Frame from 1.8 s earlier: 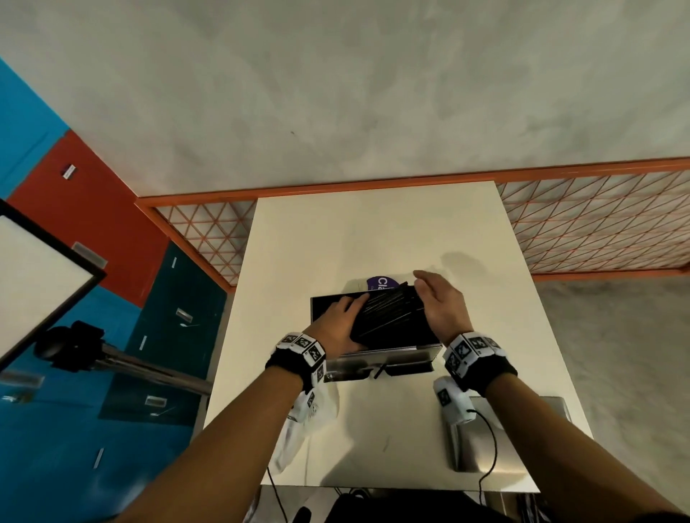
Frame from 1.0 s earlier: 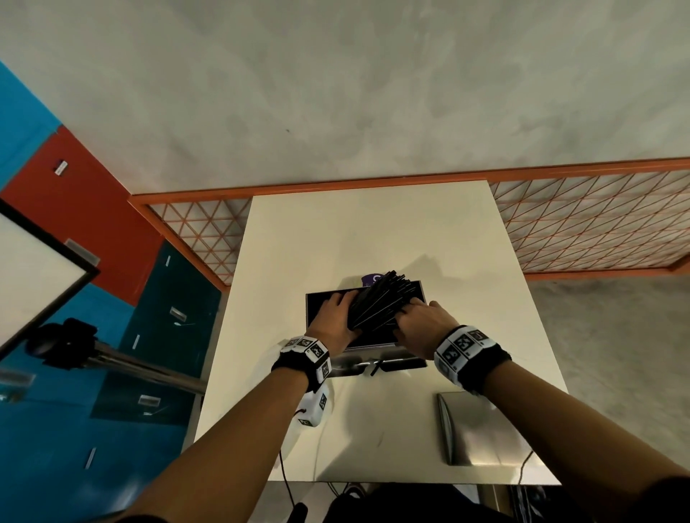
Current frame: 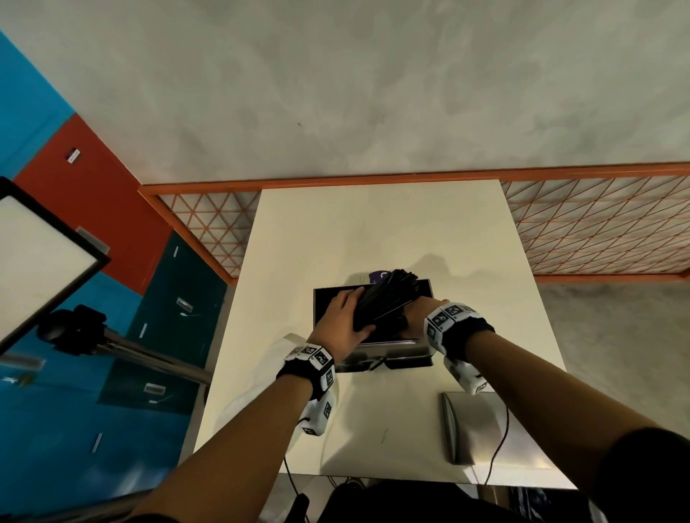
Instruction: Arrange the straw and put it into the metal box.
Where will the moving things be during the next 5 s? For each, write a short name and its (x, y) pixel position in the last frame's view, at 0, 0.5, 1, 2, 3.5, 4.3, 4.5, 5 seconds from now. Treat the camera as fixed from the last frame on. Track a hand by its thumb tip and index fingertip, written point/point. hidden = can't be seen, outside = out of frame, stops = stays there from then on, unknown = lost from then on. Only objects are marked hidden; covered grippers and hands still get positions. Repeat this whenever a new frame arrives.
left hand: (373, 323)/(360, 285) (372, 324)/(360, 286) (370, 323)/(360, 286) (377, 327)/(361, 286) (388, 334)/(362, 283) (375, 336)/(370, 280) (376, 336)/(373, 281) (361, 331)/(377, 284)
right hand: (389, 330)/(399, 321) (392, 332)/(403, 319) (375, 340)/(380, 315) (401, 340)/(404, 321) (425, 326)/(413, 319) (402, 311)/(402, 303) (412, 303)/(409, 295) (438, 286)/(431, 281)

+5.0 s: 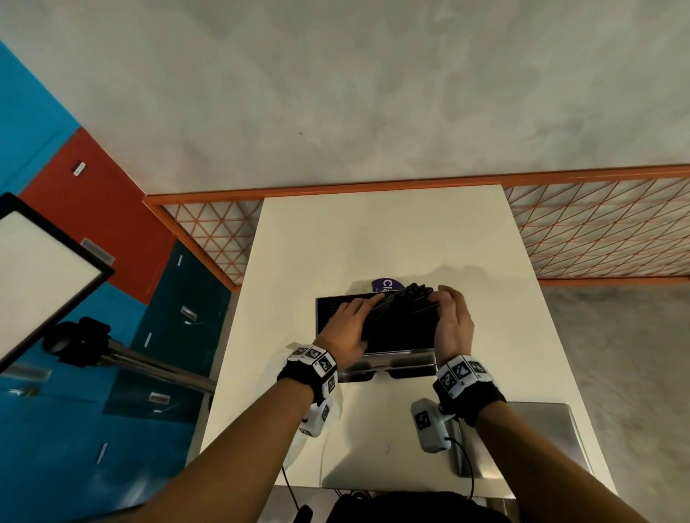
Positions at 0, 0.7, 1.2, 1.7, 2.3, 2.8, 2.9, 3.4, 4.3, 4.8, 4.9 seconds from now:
bundle of black straws: (400, 312) (381, 315) (380, 325) (382, 343) (379, 324) (378, 326) (377, 326) (378, 338) (379, 350) stops
open rectangular metal box: (378, 332) (377, 331) (378, 334) (380, 347) (379, 334) (379, 334) (379, 333) (380, 342) stops
left hand: (364, 341)/(379, 293) (403, 337)/(400, 308) (395, 370)/(377, 310) (391, 389)/(383, 333) (394, 366)/(375, 309) (393, 368)/(373, 330) (393, 368)/(375, 324) (396, 379)/(377, 334) (397, 385)/(373, 335) stops
right hand: (441, 295)/(434, 290) (397, 309)/(399, 295) (393, 335)/(393, 323) (391, 359)/(391, 340) (388, 337)/(397, 334) (379, 323)/(387, 324) (381, 332)/(388, 329) (379, 332)/(381, 319) (374, 339)/(371, 322) stops

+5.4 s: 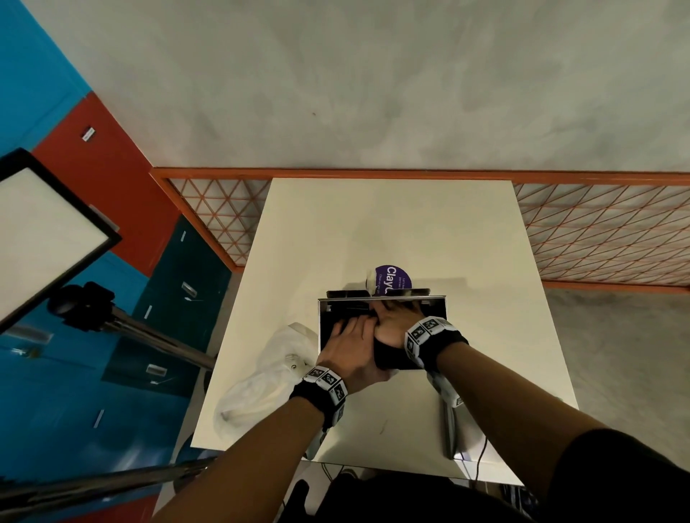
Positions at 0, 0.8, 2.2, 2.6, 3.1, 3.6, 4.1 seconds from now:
right hand: (372, 318)/(369, 297) (374, 324)/(367, 300) (374, 319)/(370, 322) (371, 323)/(368, 327) (383, 316)/(368, 311) (378, 322)/(377, 312) (381, 322)/(376, 314)

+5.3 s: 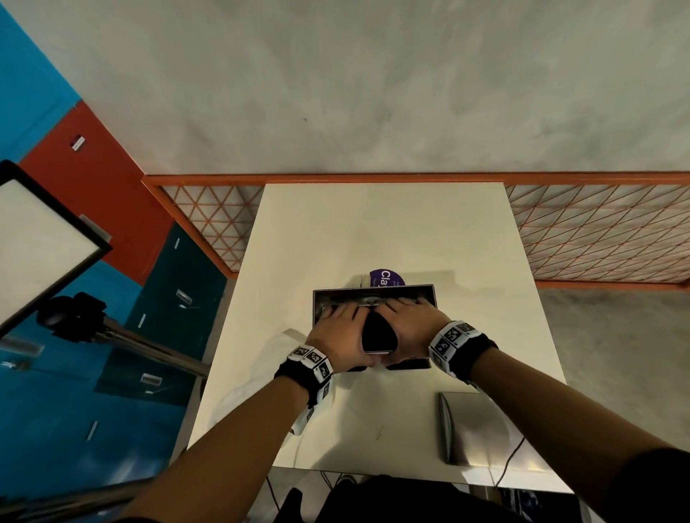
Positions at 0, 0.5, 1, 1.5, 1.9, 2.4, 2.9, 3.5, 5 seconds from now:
bundle of black straws: (376, 328) (376, 332) (377, 342) (378, 344) (377, 342) (377, 340) (376, 337) (377, 326) (377, 320)
left hand: (385, 360)/(369, 315) (383, 366)/(368, 325) (385, 379)/(370, 332) (385, 385)/(371, 333) (383, 382)/(370, 332) (383, 380)/(372, 330) (383, 372)/(368, 334) (383, 361)/(375, 314) (381, 370)/(375, 333)
right hand: (380, 367)/(377, 316) (384, 371)/(378, 321) (390, 382)/(383, 335) (387, 391)/(378, 330) (386, 386)/(380, 330) (382, 384)/(379, 331) (384, 375)/(381, 332) (379, 321)/(390, 320) (390, 370)/(383, 353)

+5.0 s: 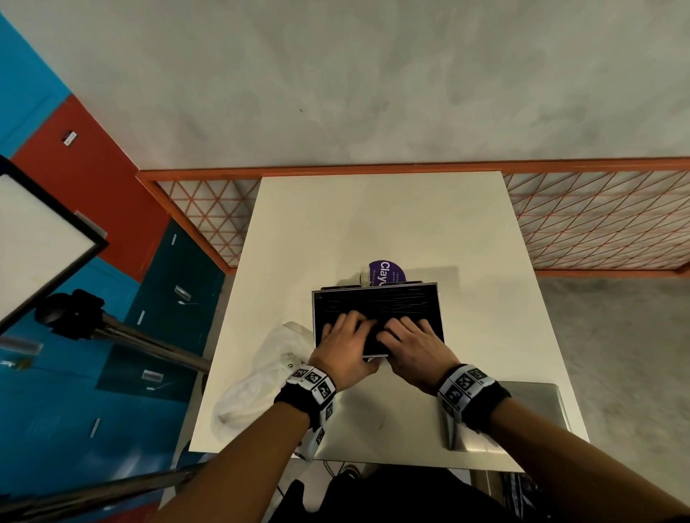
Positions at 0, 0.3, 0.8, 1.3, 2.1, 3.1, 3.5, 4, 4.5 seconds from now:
bundle of black straws: (377, 311) (376, 309) (378, 312) (378, 319) (378, 319) (378, 318) (377, 311) (375, 296) (379, 299)
left hand: (382, 359)/(376, 323) (373, 356)/(369, 344) (367, 359)/(366, 342) (366, 365)/(366, 343) (364, 364)/(363, 341) (364, 365)/(367, 339) (368, 359)/(370, 346) (375, 341)/(376, 326) (396, 319)/(383, 315)
right hand: (391, 359)/(384, 342) (393, 358)/(384, 331) (384, 364)/(372, 342) (386, 373)/(369, 350) (393, 373)/(373, 343) (379, 371)/(378, 349) (389, 350)/(385, 342) (377, 337)/(381, 324) (404, 276)/(403, 289)

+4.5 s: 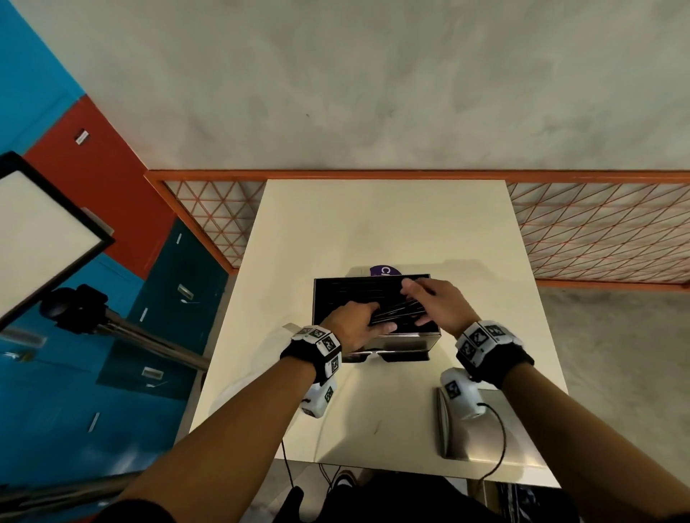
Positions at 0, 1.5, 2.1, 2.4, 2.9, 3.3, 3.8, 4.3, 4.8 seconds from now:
bundle of black straws: (377, 304) (375, 306) (376, 322) (376, 327) (376, 326) (376, 323) (376, 322) (375, 313) (375, 306)
open rectangular metal box: (375, 317) (375, 316) (376, 329) (377, 332) (376, 331) (376, 329) (376, 328) (375, 322) (375, 317)
left hand: (394, 325)/(381, 320) (375, 343)/(363, 343) (364, 371)/(363, 351) (362, 376)/(363, 358) (361, 374)/(361, 357) (363, 372)/(362, 360) (365, 373)/(363, 362) (365, 358)/(359, 346) (365, 348)/(360, 341)
right hand: (403, 282)/(402, 295) (381, 355)/(379, 345) (378, 381)/(366, 358) (378, 381)/(369, 355) (374, 380)/(366, 359) (375, 377)/(369, 359) (376, 373)/(369, 353) (379, 359)/(373, 342) (387, 353)/(384, 352)

